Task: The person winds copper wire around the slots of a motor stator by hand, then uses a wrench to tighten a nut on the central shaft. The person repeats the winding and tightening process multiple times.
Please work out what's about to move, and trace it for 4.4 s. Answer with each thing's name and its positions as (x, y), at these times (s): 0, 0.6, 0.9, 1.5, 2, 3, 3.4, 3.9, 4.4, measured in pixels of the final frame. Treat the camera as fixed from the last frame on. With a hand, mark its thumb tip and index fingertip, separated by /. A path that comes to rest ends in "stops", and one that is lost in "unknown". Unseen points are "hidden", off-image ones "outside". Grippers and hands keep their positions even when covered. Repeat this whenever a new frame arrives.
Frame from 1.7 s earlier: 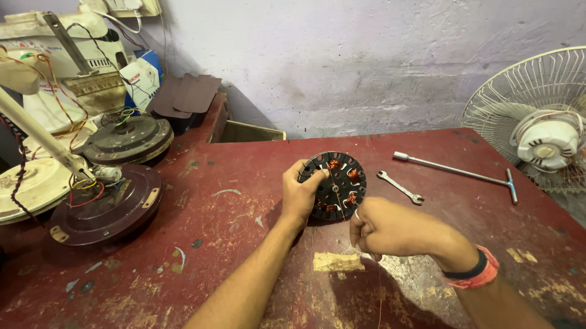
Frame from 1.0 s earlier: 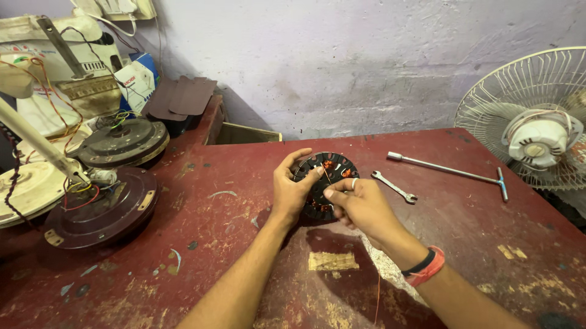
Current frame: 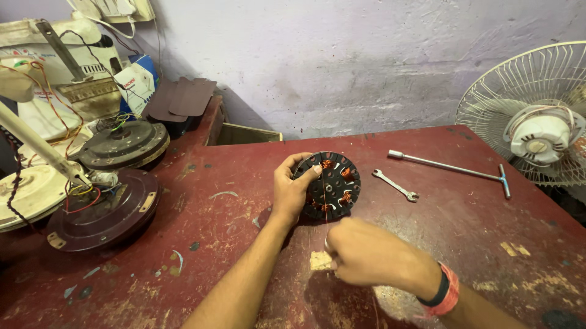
black motor stator with copper coils: (327, 186) (325, 185) (327, 187) (340, 188) stops
strand of copper wire: (326, 210) (318, 211) (319, 213) (333, 220) (330, 222) (332, 221) (340, 215) (335, 218) (339, 215)
left hand: (319, 168)/(315, 157) (306, 167)/(310, 160) (311, 170)/(316, 161) (333, 175)/(335, 171) (339, 182)/(336, 176) (328, 173)/(336, 167) (328, 170)/(334, 162) (326, 165)/(329, 159) (330, 171)/(331, 157)
right hand: (344, 261)/(350, 262) (353, 176)/(352, 175) (347, 171)/(351, 145) (351, 173)/(347, 168) (350, 176)/(344, 169) (340, 186)/(339, 173) (340, 183)/(338, 172) (338, 180)/(339, 170) (344, 178)/(342, 169)

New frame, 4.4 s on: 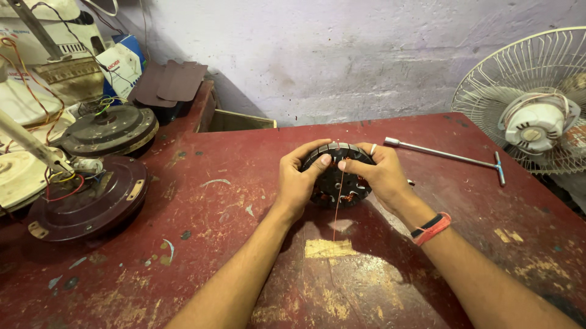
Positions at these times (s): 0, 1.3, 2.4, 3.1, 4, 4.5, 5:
black motor stator with copper coils: (338, 175) (339, 176) (336, 174) (327, 171) (329, 172) stops
strand of copper wire: (338, 203) (332, 204) (329, 201) (323, 209) (320, 197) (315, 209) (314, 201)
left hand: (330, 157)/(331, 143) (337, 165)/(332, 146) (331, 163)/(328, 146) (319, 154)/(317, 142) (323, 153)/(316, 142) (326, 155)/(315, 141) (330, 161)/(318, 138)
right hand: (344, 165)/(342, 156) (344, 165)/(342, 156) (340, 163)/(340, 155) (333, 185)/(327, 167) (314, 290)/(319, 279) (290, 324)/(291, 316) (277, 271)/(289, 261)

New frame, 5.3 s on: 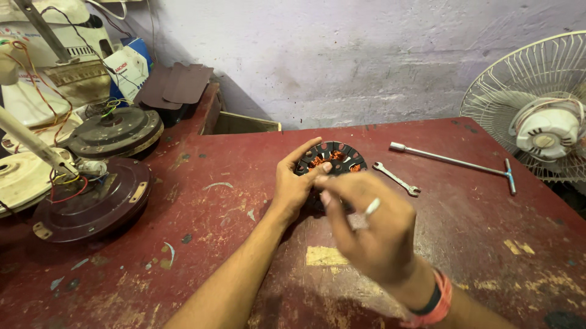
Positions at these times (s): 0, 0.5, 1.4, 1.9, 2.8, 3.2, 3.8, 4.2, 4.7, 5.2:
strand of copper wire: (331, 224) (353, 242) (338, 218) (336, 217) (338, 218) (342, 223) (341, 213) stops
left hand: (330, 167)/(322, 139) (309, 165)/(325, 138) (319, 150)/(321, 141) (320, 150)/(324, 140) (317, 171)/(328, 141) (325, 160)/(323, 137) (328, 164)/(316, 140) (335, 168)/(321, 143) (329, 163)/(329, 150) (332, 168)/(324, 143)
right hand: (327, 192)/(323, 180) (361, 155)/(364, 161) (336, 169)/(338, 161) (324, 178)/(331, 168) (330, 171)/(335, 164) (332, 171)/(340, 161) (331, 172)/(331, 164) (342, 159)/(343, 152) (349, 168)/(339, 156) (343, 163)/(343, 155)

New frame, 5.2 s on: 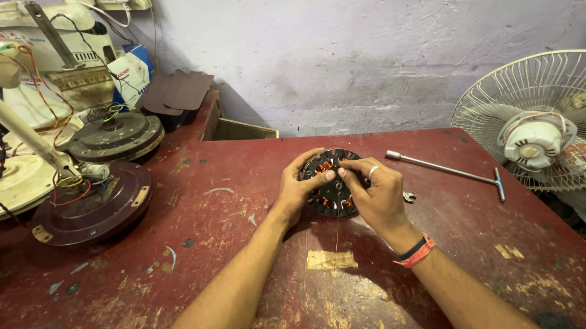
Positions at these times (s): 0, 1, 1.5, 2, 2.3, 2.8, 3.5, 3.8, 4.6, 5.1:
strand of copper wire: (338, 218) (339, 218) (351, 225) (352, 226) (352, 228) (340, 225) (328, 224) (321, 211) (331, 214) (342, 211)
left hand: (331, 175)/(323, 151) (326, 170)/(331, 159) (326, 169)/(330, 159) (331, 175)/(329, 160) (329, 170)/(331, 160) (326, 168)/(329, 161) (326, 168)/(324, 167) (323, 168)/(323, 167) (328, 170)/(322, 150) (334, 174)/(333, 154)
right hand: (342, 170)/(342, 163) (339, 169)/(338, 164) (341, 183)/(342, 184) (345, 187)/(348, 189) (345, 192)/(355, 195) (339, 211)/(352, 212) (332, 228)/(338, 224) (322, 291)/(330, 283) (351, 164)/(363, 140) (345, 171)/(354, 145)

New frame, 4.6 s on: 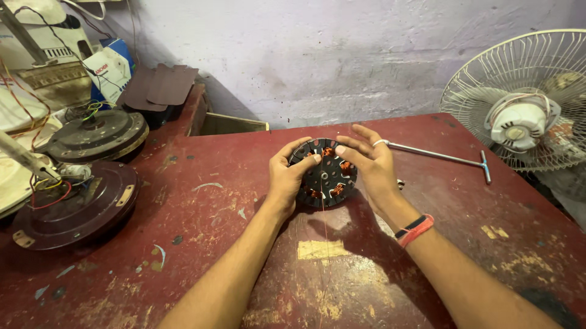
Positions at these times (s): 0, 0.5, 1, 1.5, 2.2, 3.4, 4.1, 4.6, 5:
black motor stator with copper coils: (323, 173) (329, 173) (329, 174) (329, 175) (313, 183) (314, 183) (308, 182) (305, 182) (314, 185)
small open-ended wrench: (400, 184) (400, 184) (400, 184) (400, 184) (377, 167) (363, 165) (329, 178) (326, 177) (351, 181)
strand of copper wire: (323, 203) (334, 198) (329, 194) (313, 208) (290, 221) (289, 232) stops
left hand: (319, 158)/(312, 138) (324, 162)/(323, 142) (325, 161)/(323, 140) (326, 158)/(320, 138) (302, 162)/(329, 142) (303, 162)/(330, 144) (293, 158)/(321, 140) (289, 152)/(319, 136) (308, 163)/(338, 144)
right hand: (341, 151)/(353, 125) (336, 158)/(344, 131) (333, 157)/(350, 143) (354, 154)/(347, 151) (386, 170)/(389, 156) (356, 162)/(364, 157) (329, 175)/(346, 183) (327, 178)/(334, 175) (351, 182)/(354, 176)

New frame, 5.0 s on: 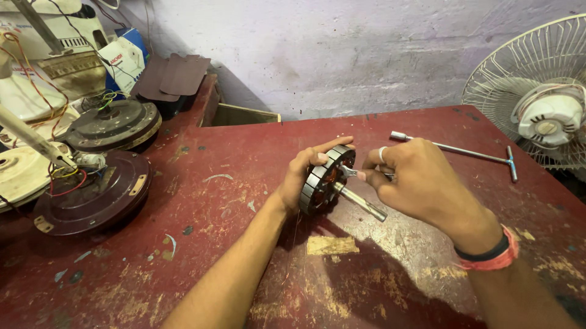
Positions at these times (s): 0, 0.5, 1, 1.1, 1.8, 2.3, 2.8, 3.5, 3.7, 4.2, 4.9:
black motor stator with copper coils: (326, 179) (328, 178) (316, 175) (314, 175) (343, 161) (343, 160) (339, 161) (337, 162) (337, 161) (340, 162) (333, 158)
small open-ended wrench: (368, 175) (363, 176) (333, 167) (344, 170) (398, 136) (392, 143) (383, 157) hidden hidden hidden (382, 166)
strand of copper wire: (298, 226) (298, 225) (302, 222) (298, 219) (327, 195) (343, 180) (337, 190) (340, 199) (346, 165) (345, 174) (339, 189)
left hand: (321, 156)/(352, 137) (320, 157)/(350, 137) (299, 146)/(321, 140) (300, 147)/(318, 141) (325, 147)/(331, 127) (339, 151)/(334, 128) (336, 146)/(332, 126) (339, 148)/(336, 126) (334, 147)/(332, 126) (336, 148)/(333, 126) (319, 149)/(332, 143)
right hand: (365, 176)/(368, 170) (358, 177)/(356, 175) (334, 172)/(343, 181) (337, 168)/(346, 171) (399, 134)/(398, 141) (393, 143)/(392, 149) (383, 152)/(386, 154) (344, 155)/(354, 162) (345, 160)/(344, 164) (360, 185)/(352, 186) (365, 228)/(360, 227)

